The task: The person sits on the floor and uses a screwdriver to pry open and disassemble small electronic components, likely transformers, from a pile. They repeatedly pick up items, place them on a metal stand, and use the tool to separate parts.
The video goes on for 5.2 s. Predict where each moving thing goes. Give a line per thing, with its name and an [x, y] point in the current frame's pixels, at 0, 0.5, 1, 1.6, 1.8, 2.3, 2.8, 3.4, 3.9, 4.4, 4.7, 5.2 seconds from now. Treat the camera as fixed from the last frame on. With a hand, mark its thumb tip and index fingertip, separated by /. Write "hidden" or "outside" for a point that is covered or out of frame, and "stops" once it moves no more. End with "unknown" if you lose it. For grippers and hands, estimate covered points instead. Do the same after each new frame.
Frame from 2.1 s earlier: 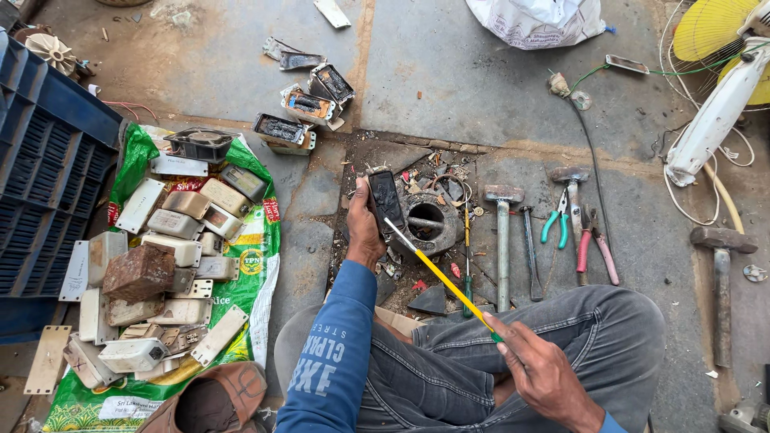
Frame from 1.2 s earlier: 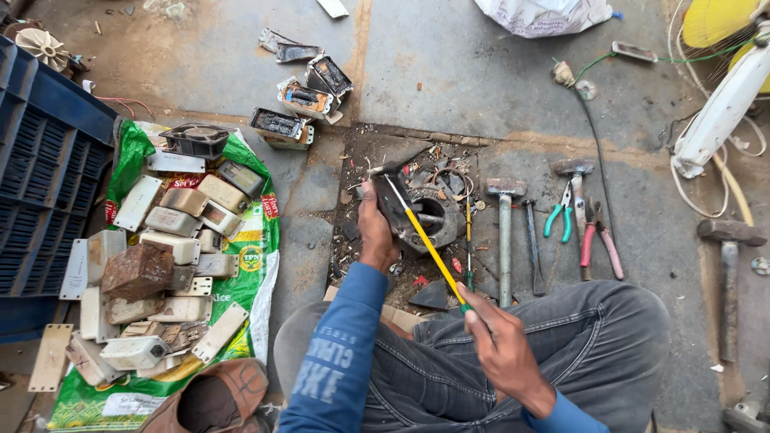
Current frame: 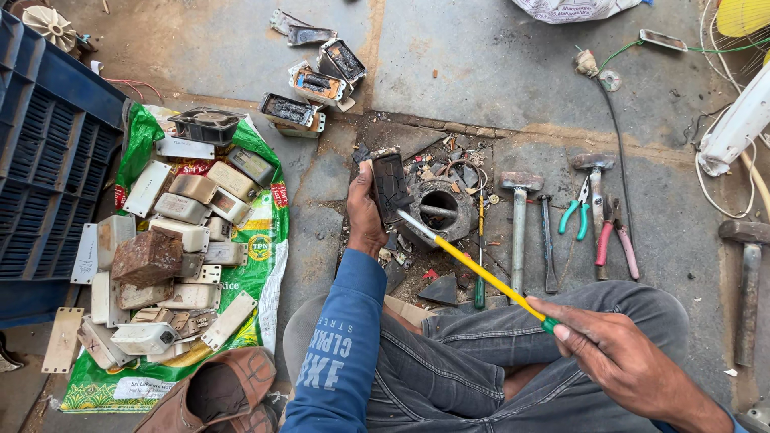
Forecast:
long yellow screwdriver with green handle: [496, 281] [492, 274] [500, 270] [467, 284] [465, 282] [468, 281] [456, 279] [482, 291] [494, 273] [490, 273] [464, 290] [476, 269]
opened ballast with black core and cream casing: [389, 185] [395, 188] [403, 193] [392, 189] [389, 193] [380, 194] [374, 198] [401, 201] [415, 205] [418, 205] [423, 201] [422, 207]
left hand: [361, 164]/[391, 165] [370, 164]/[396, 168] [382, 169]/[405, 166] [364, 173]/[390, 171] [364, 172]/[389, 174] [353, 175]/[379, 173] [346, 178]/[376, 176] [382, 183]/[374, 180] [393, 185]/[391, 183] [390, 187]/[393, 187] [396, 188]/[400, 182] [391, 183]/[400, 182]
right hand: [552, 333]/[528, 294] [550, 328]/[526, 293] [559, 321]/[533, 286] [509, 342]/[495, 308] [509, 334]/[494, 304] [514, 328]/[496, 298] [508, 334]/[491, 301] [517, 332]/[506, 306] [530, 309]/[510, 276] [524, 308]/[507, 282] [491, 342]/[481, 305] [514, 318]/[495, 282]

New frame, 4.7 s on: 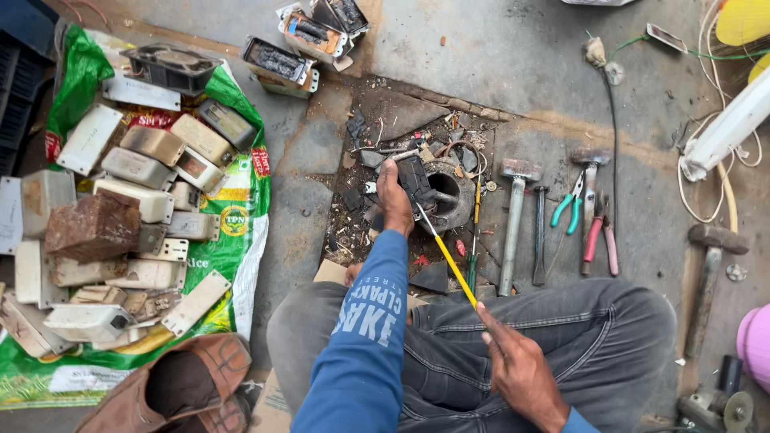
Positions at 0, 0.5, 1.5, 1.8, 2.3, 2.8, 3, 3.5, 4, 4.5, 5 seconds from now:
long yellow screwdriver with green handle: [460, 279] [475, 259] [495, 186] [474, 136] [494, 202] [471, 260] [462, 265] [453, 264] [457, 265] [468, 245] [478, 242]
right hand: [485, 334]/[477, 296] [512, 312]/[495, 274] [536, 180]/[516, 177] [496, 115]/[470, 123] [538, 208]/[507, 200] [497, 314]/[490, 284] [480, 317]/[478, 290] [468, 313]/[469, 292] [471, 307]/[474, 285] [476, 295]/[480, 272] [481, 290]/[483, 267]

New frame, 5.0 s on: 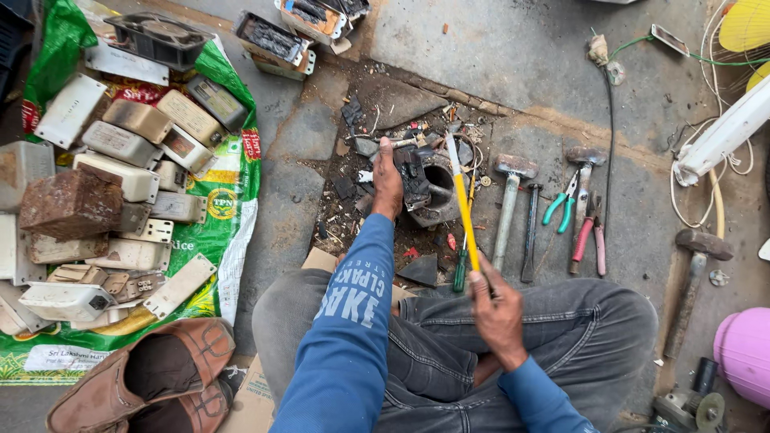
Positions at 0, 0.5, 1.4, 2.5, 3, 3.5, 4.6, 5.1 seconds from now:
long yellow screwdriver with green handle: [469, 235] [478, 273] [506, 201] [500, 243] [455, 264] [445, 276] [458, 248] [470, 226]
left hand: [382, 137]/[386, 140] [383, 139]/[387, 145] [397, 142]/[397, 138] [389, 143]/[390, 142] [386, 145]/[389, 140] stops
right hand: [470, 283]/[473, 260] [498, 318]/[494, 289] [519, 203]/[504, 193] [541, 283]/[523, 258] [477, 320]/[472, 288] [469, 311]/[455, 292] [481, 292]/[475, 262] [504, 258]/[477, 221]

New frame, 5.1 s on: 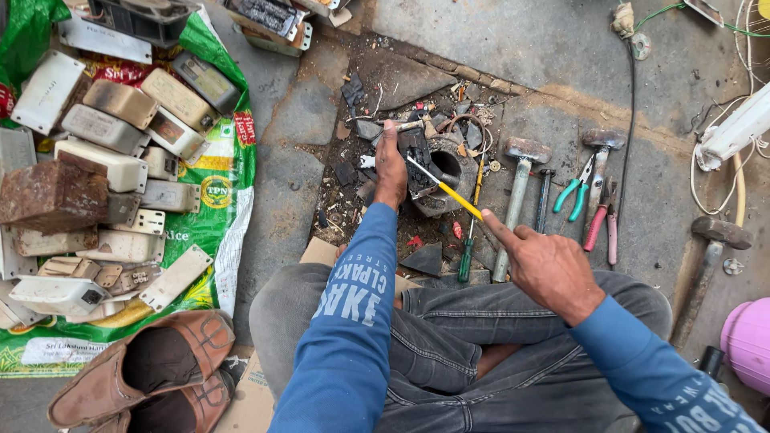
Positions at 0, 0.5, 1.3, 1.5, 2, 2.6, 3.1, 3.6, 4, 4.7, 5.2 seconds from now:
long yellow screwdriver with green handle: [476, 214] [464, 209] [453, 216] [460, 218] [463, 228] [501, 186] [452, 217] [439, 232] [469, 216] [468, 214] [448, 232]
left hand: [384, 122]/[391, 122] [380, 124]/[395, 126] [374, 123]/[388, 124] [372, 124]/[385, 127] [373, 125]/[384, 127] [374, 125]/[396, 128] [369, 127]/[383, 127] [366, 127]/[376, 124] [373, 127]/[384, 126] [379, 125]/[387, 128] [383, 129]/[395, 126]
right hand: [512, 247]/[484, 208] [502, 249]/[475, 212] [473, 251]/[464, 217] [468, 235]/[460, 204] [485, 261]/[473, 225] [531, 207]/[490, 178] [479, 250]/[466, 216] [450, 257]/[444, 231] [488, 234]/[476, 207] [463, 215]/[446, 182] [439, 210]/[438, 180]

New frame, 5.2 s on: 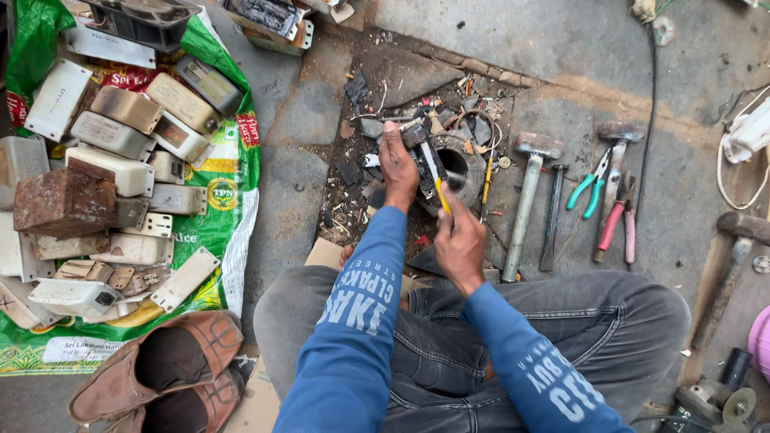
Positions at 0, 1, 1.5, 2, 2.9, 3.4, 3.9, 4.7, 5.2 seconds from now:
long yellow screwdriver with green handle: [456, 231] [492, 224] [515, 245] [516, 251] [473, 225] [468, 225] [470, 225] [481, 244] [479, 224]
opened ballast with black core and cream casing: [422, 160] [426, 159] [448, 119] [448, 130] [401, 141] [419, 151] [424, 152] [426, 154] [424, 158]
left hand: [389, 126]/[402, 122] [396, 118]/[415, 117] [477, 131]/[459, 99] [461, 146]/[445, 103] [368, 100]/[397, 106] [393, 109]/[421, 115] [399, 113]/[423, 120] stops
right hand: [446, 208]/[445, 177] [483, 217]/[481, 185] [509, 247]/[510, 214] [510, 254]/[514, 221] [473, 227]/[470, 201] [440, 190]/[426, 153] [447, 192]/[425, 151] [456, 216]/[433, 175] [454, 195]/[432, 159]

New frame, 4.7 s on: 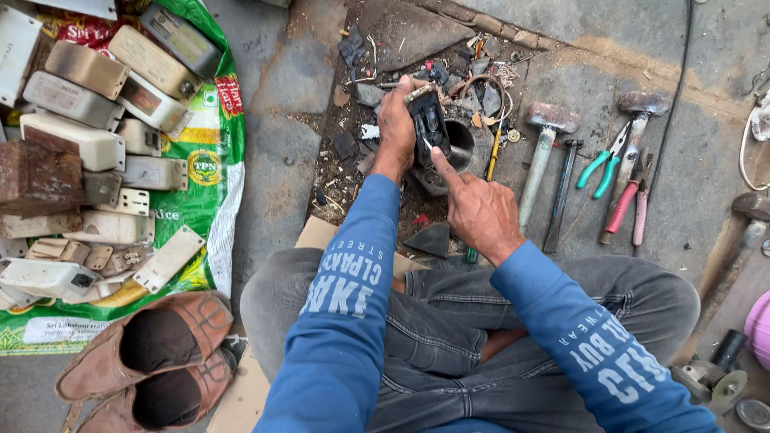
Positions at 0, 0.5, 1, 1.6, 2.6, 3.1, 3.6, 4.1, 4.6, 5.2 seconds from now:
long yellow screwdriver with green handle: [484, 224] [483, 203] [482, 216] [493, 217] [495, 198] [492, 215] [498, 205] [488, 222] [489, 195] [502, 283]
opened ballast with black core and cream casing: [428, 123] [425, 127] [426, 128] [424, 131] [424, 132] [426, 132] [423, 130] [424, 131] [421, 131] [400, 114]
left hand: [402, 78]/[426, 85] [401, 80]/[424, 88] [402, 84]/[425, 89] [401, 83]/[424, 90] [402, 84]/[421, 89] [405, 85]/[426, 96] [399, 84]/[417, 90] [400, 87]/[421, 95] [399, 85]/[416, 91] [366, 73]/[394, 75]
right hand: [459, 193]/[435, 148] [457, 171]/[434, 130] [455, 185]/[431, 140] [466, 194]/[442, 148] [467, 166]/[450, 123] [462, 184]/[447, 141] [466, 175]/[451, 129] [461, 192]/[447, 150] [458, 166]/[446, 125] [480, 219]/[478, 184]

